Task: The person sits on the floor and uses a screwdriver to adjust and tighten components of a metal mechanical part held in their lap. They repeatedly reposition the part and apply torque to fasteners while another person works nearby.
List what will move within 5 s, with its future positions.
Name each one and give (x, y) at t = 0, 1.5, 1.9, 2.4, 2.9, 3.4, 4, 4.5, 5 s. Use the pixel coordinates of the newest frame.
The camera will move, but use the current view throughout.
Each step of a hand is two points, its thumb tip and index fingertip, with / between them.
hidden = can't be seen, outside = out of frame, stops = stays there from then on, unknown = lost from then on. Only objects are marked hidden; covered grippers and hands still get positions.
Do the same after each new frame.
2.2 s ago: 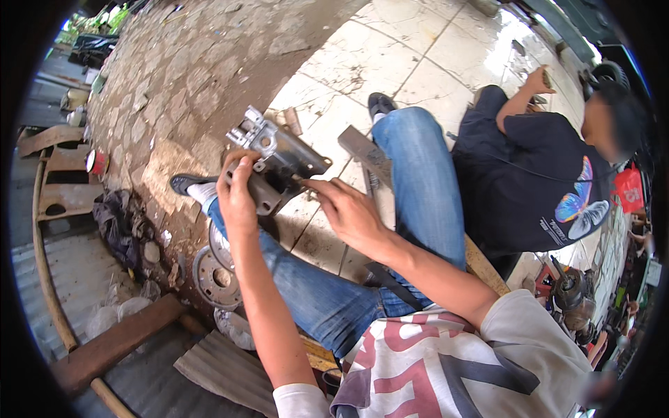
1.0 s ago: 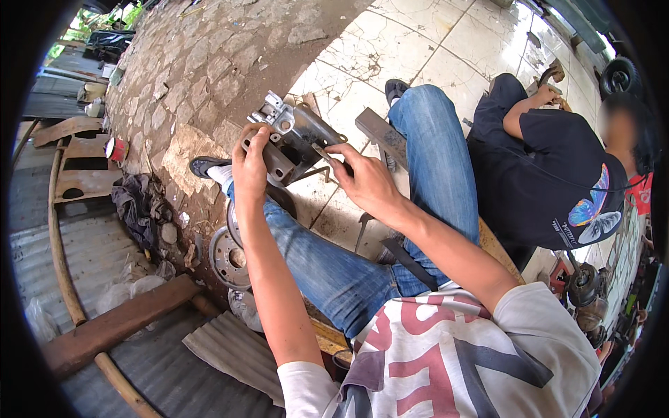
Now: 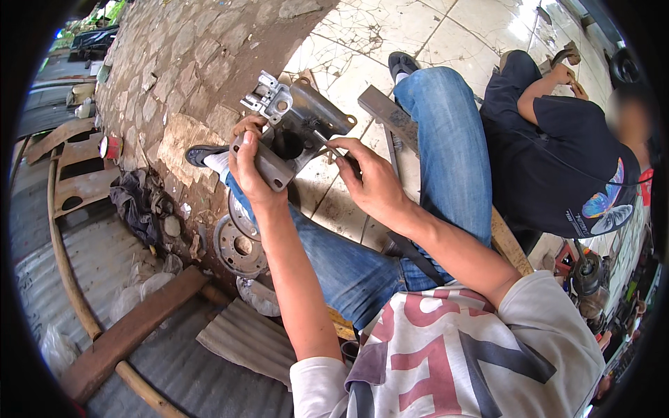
dark steel mounting bracket with lever: (293, 136) (303, 131) (292, 137) (296, 129) (308, 132) (294, 140) (288, 142) (280, 150) (284, 156)
small metal-handled wire brush: (337, 152) (330, 141) (337, 153) (338, 136) (322, 129) (341, 142) (344, 158) stops
left hand: (244, 137)/(254, 129) (265, 119)/(286, 117) (253, 119)/(276, 116) (254, 112)/(278, 109) (273, 114)/(292, 115) (252, 129)/(264, 120) (249, 136)/(259, 131) (247, 140)/(270, 135) (250, 149)/(275, 145)
right hand: (341, 162)/(335, 142) (341, 149)/(332, 140) (340, 156)/(329, 143) (336, 141)/(330, 131) (330, 133)/(324, 122) (350, 154)/(346, 134) (356, 167)/(343, 152) (365, 174)/(352, 157) (358, 166)/(346, 153)

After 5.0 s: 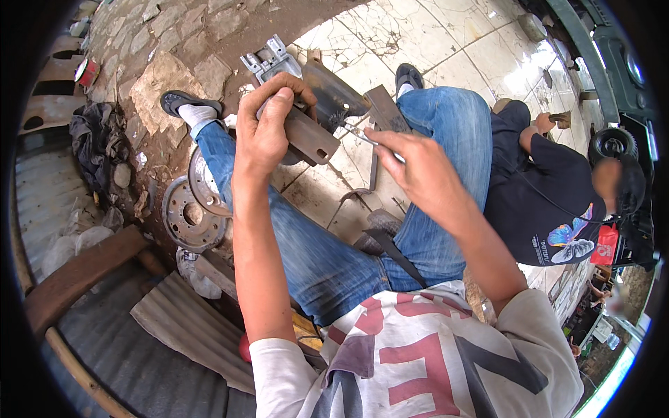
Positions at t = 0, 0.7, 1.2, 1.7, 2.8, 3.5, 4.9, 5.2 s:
dark steel mounting bracket with lever: (319, 113) (318, 105) (321, 108) (317, 112) (341, 130) (302, 138) (309, 129) (311, 127)
small metal-handled wire brush: (368, 140) (347, 111) (344, 110) (344, 116) (369, 161) (345, 176) (368, 153) (375, 150)
left hand: (286, 91)/(310, 99) (284, 73)/(310, 85) (289, 78)/(313, 90) (278, 79)/(301, 89) (310, 107)/(320, 122) (236, 132)/(264, 113) (262, 102)/(293, 106) (266, 97)/(292, 105)
right hand: (382, 150)/(372, 134) (384, 127)/(378, 126) (373, 126)/(370, 125) (360, 129)/(359, 130) (379, 177)/(376, 154) (364, 202)/(354, 166) (366, 164)/(361, 143) (367, 158)/(359, 139)

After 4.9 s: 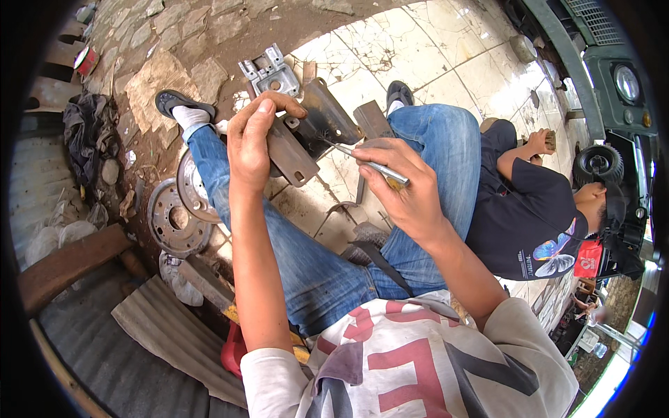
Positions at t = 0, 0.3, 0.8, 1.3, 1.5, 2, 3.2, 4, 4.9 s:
dark steel mounting bracket with lever: (310, 134) (313, 132) (317, 131) (320, 128) (323, 127) (329, 131) (319, 124) (313, 115) (328, 118)
small metal-handled wire brush: (366, 161) (372, 159) (392, 141) (395, 134) (398, 134) (365, 141) (327, 143) (336, 154) (368, 152)
left hand: (268, 103)/(296, 111) (273, 99)/(296, 109) (280, 100)/(300, 114) (284, 97)/(303, 110) (283, 96)/(304, 110) (289, 92)/(321, 116) (269, 88)/(307, 110) (264, 81)/(296, 103) (287, 78)/(318, 104)
right hand: (363, 172)/(360, 150) (363, 166)/(357, 148) (390, 144)/(385, 131) (418, 135)/(402, 127) (417, 137)/(403, 128) (358, 148)/(354, 131) (336, 157)/(323, 131) (343, 168)/(333, 146) (361, 154)/(360, 150)

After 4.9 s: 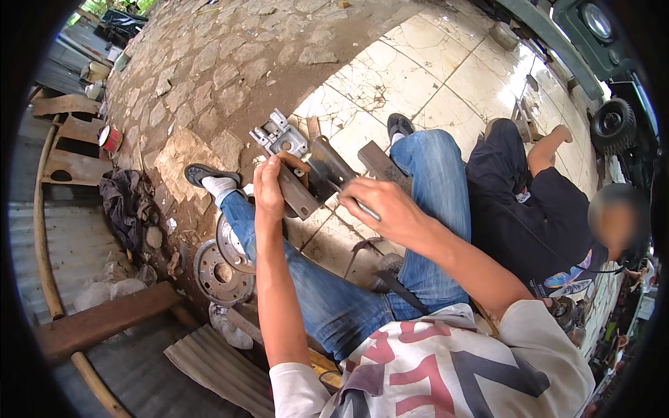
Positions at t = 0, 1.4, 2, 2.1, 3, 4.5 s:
small metal-handled wire brush: (352, 200) (356, 190) (364, 225) (374, 210) (354, 201) (352, 210)
left hand: (272, 158)/(305, 169) (279, 150)/(297, 160) (278, 154)/(303, 161) (278, 152)/(303, 161) (283, 144)/(305, 155) (283, 150)/(304, 158)
right hand: (346, 203)/(346, 199) (350, 195)/(346, 188) (363, 228)/(357, 223) (373, 213)/(364, 208) (348, 201)/(339, 191) (346, 209)/(336, 195)

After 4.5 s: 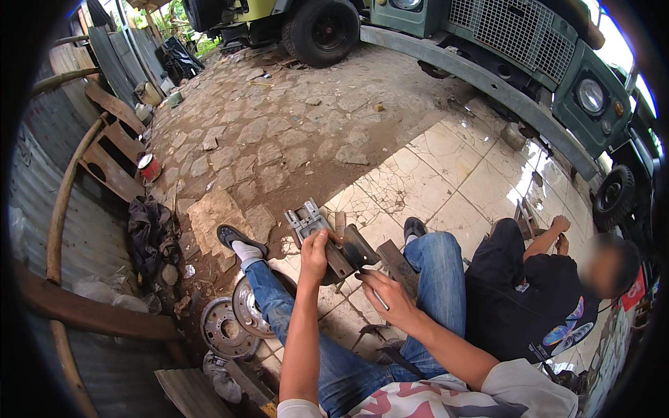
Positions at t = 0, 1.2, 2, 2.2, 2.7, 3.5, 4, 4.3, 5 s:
small metal-handled wire brush: (372, 288) (378, 274) (370, 269) (365, 261) (365, 259) (356, 237) (366, 262) (372, 274) (368, 266)
right hand: (368, 287)/(361, 275) (372, 270)/(366, 261) (366, 268)/(359, 257) (363, 256)/(359, 252) (359, 269)/(357, 258) (351, 238)/(357, 238) (359, 267)/(363, 262) (366, 274)/(368, 276) (361, 262)/(360, 270)

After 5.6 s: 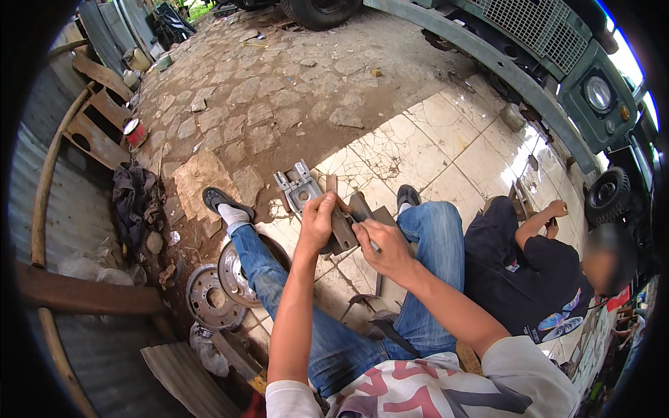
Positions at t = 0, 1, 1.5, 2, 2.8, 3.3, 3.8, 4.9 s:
dark steel mounting bracket with lever: (348, 225) (337, 218) (345, 225) (343, 228) (345, 227) (343, 227) (343, 225) (324, 223)
small metal-handled wire brush: (363, 232) (371, 260) (368, 249) (357, 237) (369, 245) (359, 239) (357, 233) (357, 261)
left hand: (330, 193)/(343, 211) (308, 187)/(329, 202) (318, 198)/(336, 215) (316, 200)/(335, 216) (318, 200)/(337, 216) (313, 195)/(333, 211) (317, 193)/(334, 209) (287, 201)/(303, 209)
right hand: (356, 229)/(357, 231) (372, 258)/(369, 266) (368, 245)/(365, 253) (357, 235)/(356, 239) (366, 242)/(361, 248) (356, 241)/(355, 245) (354, 233)/(351, 230) (351, 266)/(352, 267)

